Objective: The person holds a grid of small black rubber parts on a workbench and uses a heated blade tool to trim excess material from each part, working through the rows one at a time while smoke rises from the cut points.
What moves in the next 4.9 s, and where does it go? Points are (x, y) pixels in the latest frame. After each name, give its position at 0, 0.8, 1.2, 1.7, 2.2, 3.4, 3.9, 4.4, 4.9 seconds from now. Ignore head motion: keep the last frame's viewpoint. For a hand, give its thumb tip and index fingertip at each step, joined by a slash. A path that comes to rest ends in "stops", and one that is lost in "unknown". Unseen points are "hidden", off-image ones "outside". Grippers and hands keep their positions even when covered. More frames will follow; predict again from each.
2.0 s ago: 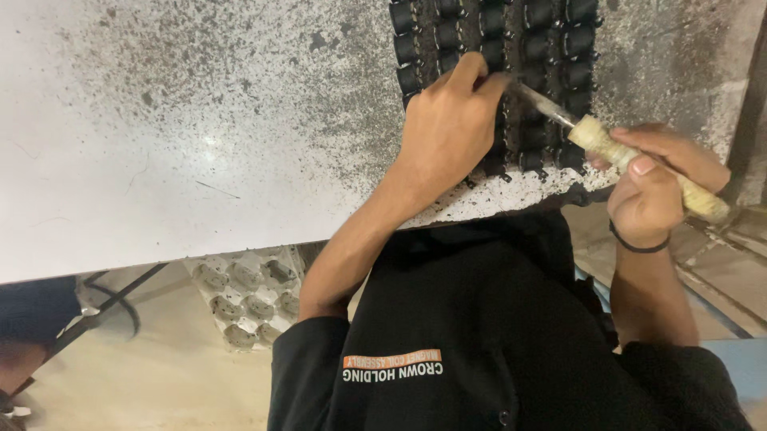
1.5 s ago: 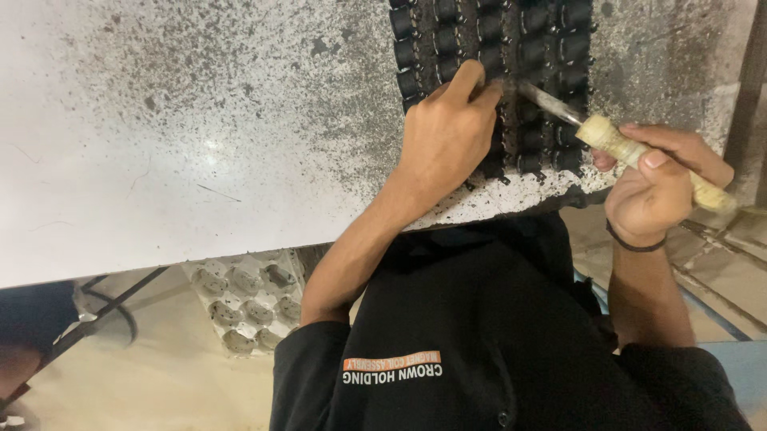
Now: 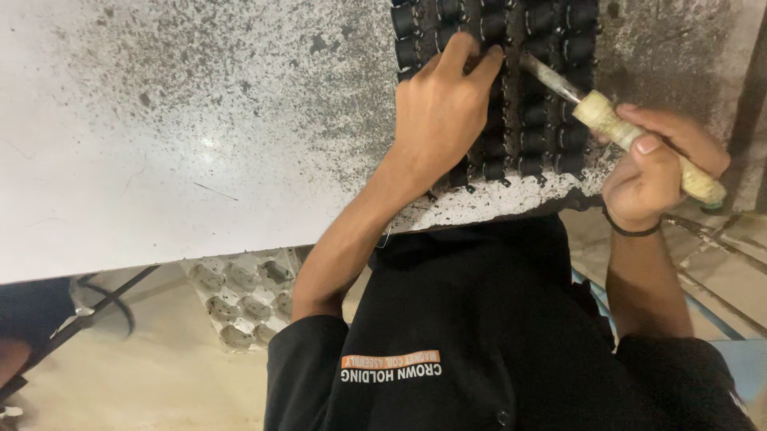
cream-handled soldering iron: (600, 116) (602, 111) (605, 112) (595, 117) (605, 86) (610, 83) (603, 84) (609, 78) (609, 46)
thin solder wire: (387, 235) (392, 222) (394, 221) (395, 219) hidden (395, 217) (397, 215) (395, 217) (384, 217)
left hand: (476, 77)/(493, 51) (486, 71)/(500, 52) (487, 74)/(498, 59) (485, 68)/(496, 48) (473, 1)/outside (488, 43)/(494, 31) (484, 37)/(495, 19) (488, 31)/(497, 12) outside
right hand: (652, 142)/(650, 123) (657, 130)/(632, 116) (650, 138)/(637, 117) (639, 144)/(622, 117) (646, 115)/(639, 83) (656, 101)/(639, 80) (655, 104)/(640, 80) (672, 98)/(655, 74) (665, 61)/(650, 37)

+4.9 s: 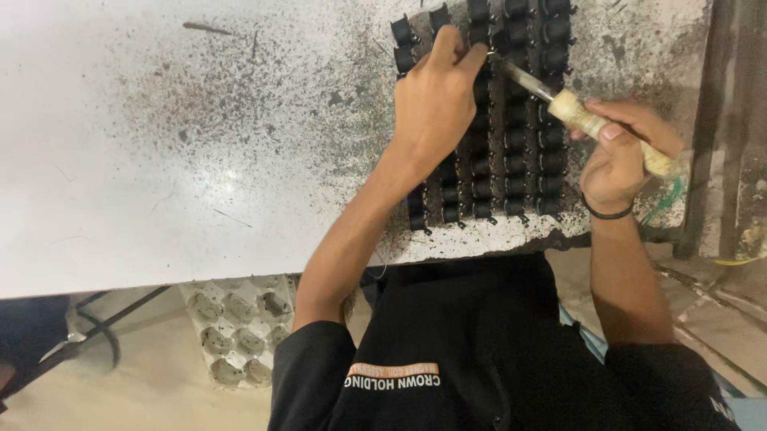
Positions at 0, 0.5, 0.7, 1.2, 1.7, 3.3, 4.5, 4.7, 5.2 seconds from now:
cream-handled soldering iron: (573, 111) (576, 107) (578, 107) (574, 108) (573, 108) (578, 75) (576, 49) stops
thin solder wire: (383, 244) (394, 233) (394, 234) (394, 236) (393, 234) (388, 217) (395, 173) stops
left hand: (466, 65)/(487, 39) (474, 74)/(483, 64) (476, 78)/(479, 67) (471, 72)/(481, 67) (476, 65)/(482, 55) (478, 47)/(480, 40) outside (469, 13)/outside (476, 5)/outside
right hand: (617, 125)/(604, 106) (624, 115)/(599, 105) (625, 114)/(598, 106) (621, 119)/(603, 102) (625, 116)/(605, 99) (633, 77)/(606, 67) (614, 50)/(598, 25) (609, 48)/(590, 28) (622, 37)/(597, 21)

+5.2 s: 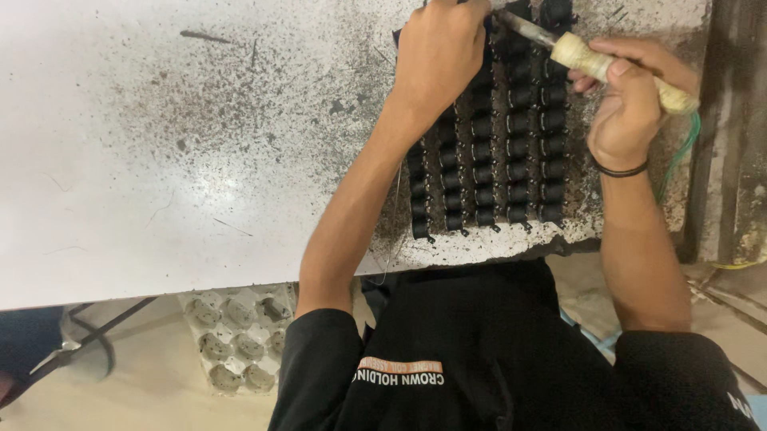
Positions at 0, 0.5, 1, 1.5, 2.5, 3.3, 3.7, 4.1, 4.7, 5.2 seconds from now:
cream-handled soldering iron: (578, 54) (581, 50) (581, 49) (577, 49) outside outside outside outside hidden hidden
blue-handled soldering iron: hidden hidden hidden hidden hidden outside outside outside (654, 205) (728, 65)
thin solder wire: (398, 186) (402, 181) (402, 181) (402, 184) (411, 270) (611, 303) (610, 306) (616, 303) (656, 231) (536, 204)
left hand: (479, 15)/(485, 2) (480, 17)/(487, 3) (479, 15)/(483, 1) (476, 12)/outside (490, 96)/(505, 84) (598, 307)/(600, 301) (597, 308)/(603, 303) (607, 303)/(614, 298) (642, 238)/(651, 231) (575, 92)/(611, 90)
right hand: (626, 49)/(601, 33) (639, 40)/(610, 32) (631, 52)/(613, 33) (629, 51)/(611, 31) outside/(764, 231) outside outside outside (604, 295)/(618, 281) outside/(727, 49)

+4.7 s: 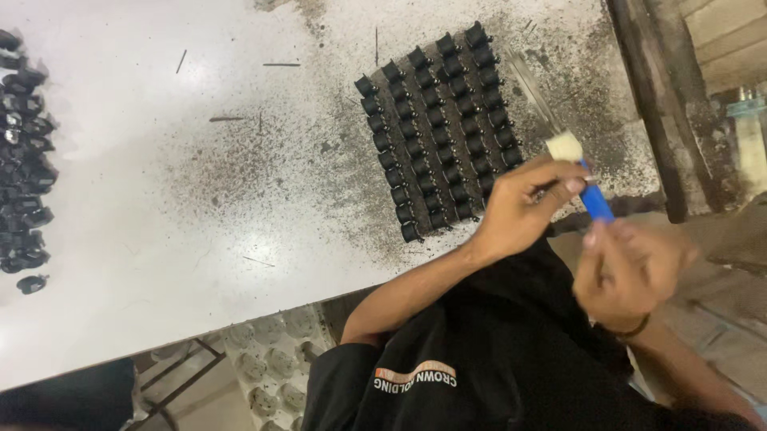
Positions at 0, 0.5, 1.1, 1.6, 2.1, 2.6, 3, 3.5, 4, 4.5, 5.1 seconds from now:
blue-handled soldering iron: (568, 152) (575, 33) (549, 41) (548, 41) (552, 42) (548, 39) (554, 33) (554, 70) (557, 60) (562, 58) (571, 55)
thin solder wire: (590, 178) (488, 182) (399, 185) (400, 185) (404, 181) (401, 181) (401, 182) (402, 200) stops
left hand: (579, 187)/(587, 180) (460, 78)/(482, 69) (440, 44)/(444, 33) (440, 39)/(443, 38) (441, 44)/(446, 34) (441, 40)/(441, 35) (443, 39)/(438, 36) (446, 68)/(449, 57) (447, 71)/(454, 57) (449, 67)/(453, 57) (447, 62)/(444, 55)
right hand: (567, 248)/(570, 229) (618, 47)/(582, 24) (545, 47)/(544, 32) (549, 48)/(544, 33) (551, 50)/(544, 37) (548, 51)/(541, 33) (561, 42)/(554, 22) (557, 76)/(555, 62) (562, 63)/(551, 58) (561, 62)/(551, 57) (573, 63)/(566, 51)

